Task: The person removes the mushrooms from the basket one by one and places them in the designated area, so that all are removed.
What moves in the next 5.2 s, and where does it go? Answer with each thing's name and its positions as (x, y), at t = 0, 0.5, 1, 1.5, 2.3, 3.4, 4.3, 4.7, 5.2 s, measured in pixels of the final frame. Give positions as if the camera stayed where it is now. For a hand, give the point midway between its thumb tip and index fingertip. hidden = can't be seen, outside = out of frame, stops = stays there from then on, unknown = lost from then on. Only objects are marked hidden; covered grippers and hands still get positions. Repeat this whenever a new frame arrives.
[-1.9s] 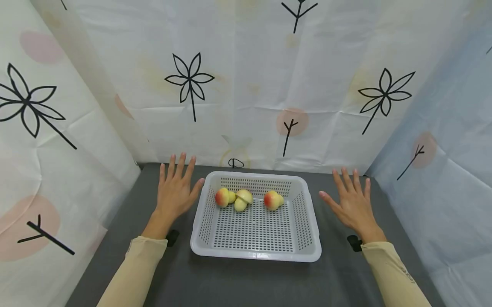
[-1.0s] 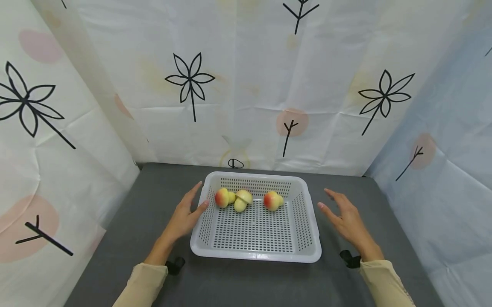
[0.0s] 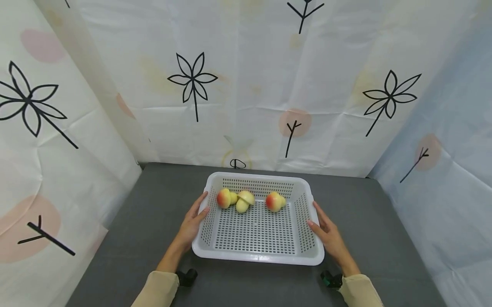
right hand: (310, 213) (311, 213) (311, 214) (311, 213) (311, 199) (274, 186) (274, 197) (272, 199) (268, 201)

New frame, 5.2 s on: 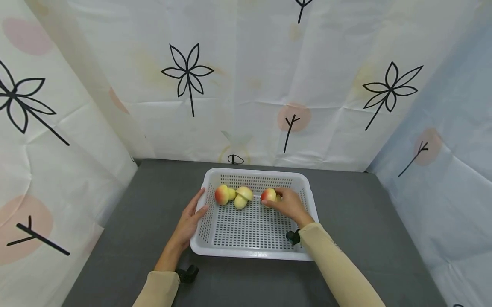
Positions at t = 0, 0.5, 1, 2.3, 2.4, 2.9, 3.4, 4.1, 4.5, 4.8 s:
toy mushroom with red and yellow cap: (269, 197) (268, 198) (267, 202) (267, 196) (268, 195) (283, 188) (312, 183) (332, 199) (328, 202) (325, 202)
right hand: (267, 198) (266, 200) (264, 203) (266, 195) (267, 194) (283, 187) (315, 182) (335, 197) (331, 202) (327, 201)

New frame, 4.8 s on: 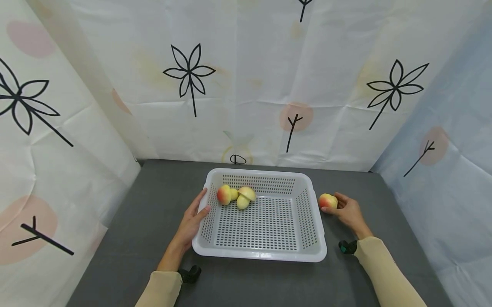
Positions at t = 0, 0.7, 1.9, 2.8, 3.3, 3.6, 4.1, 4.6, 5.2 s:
right hand: (330, 201) (330, 200) (326, 200) (326, 205) (325, 205) (326, 205) (330, 195) (322, 185) (293, 185)

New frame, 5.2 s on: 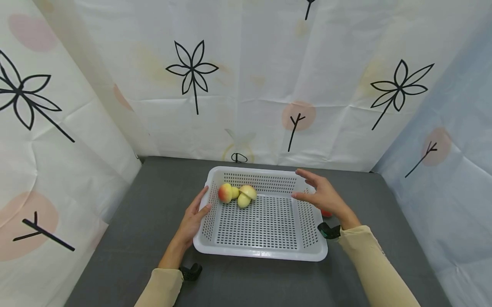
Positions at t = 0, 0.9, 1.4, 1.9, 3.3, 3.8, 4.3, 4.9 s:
pale yellow toy mushroom: (247, 195) (247, 195) (247, 195) (246, 195) (242, 198) (244, 198) (248, 194) (259, 192)
right hand: (295, 184) (254, 194) (247, 195) (244, 197) (238, 200) (239, 201) (244, 197) (254, 194)

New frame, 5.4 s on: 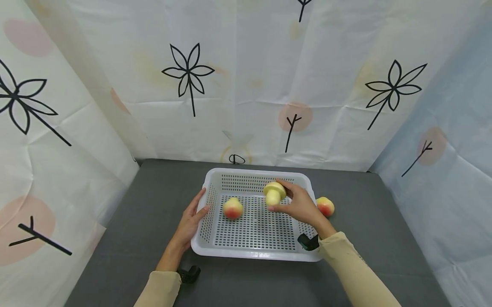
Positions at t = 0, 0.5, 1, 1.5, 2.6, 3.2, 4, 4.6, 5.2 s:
pale yellow toy mushroom: (274, 194) (288, 196) (308, 195) (329, 192) (350, 200) (342, 206) stops
right hand: (271, 195) (286, 198) (308, 195) (329, 193) (349, 199) (340, 207) stops

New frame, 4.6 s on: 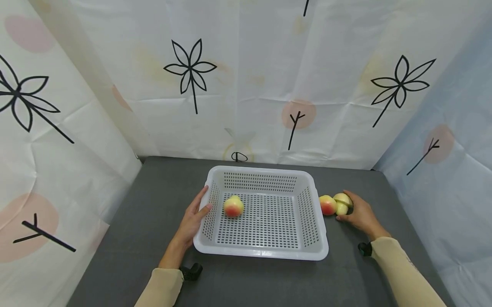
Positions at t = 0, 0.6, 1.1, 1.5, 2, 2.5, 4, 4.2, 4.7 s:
right hand: (342, 206) (342, 205) (343, 201) (342, 194) (329, 185) (303, 186) (239, 196) (235, 198) (232, 201)

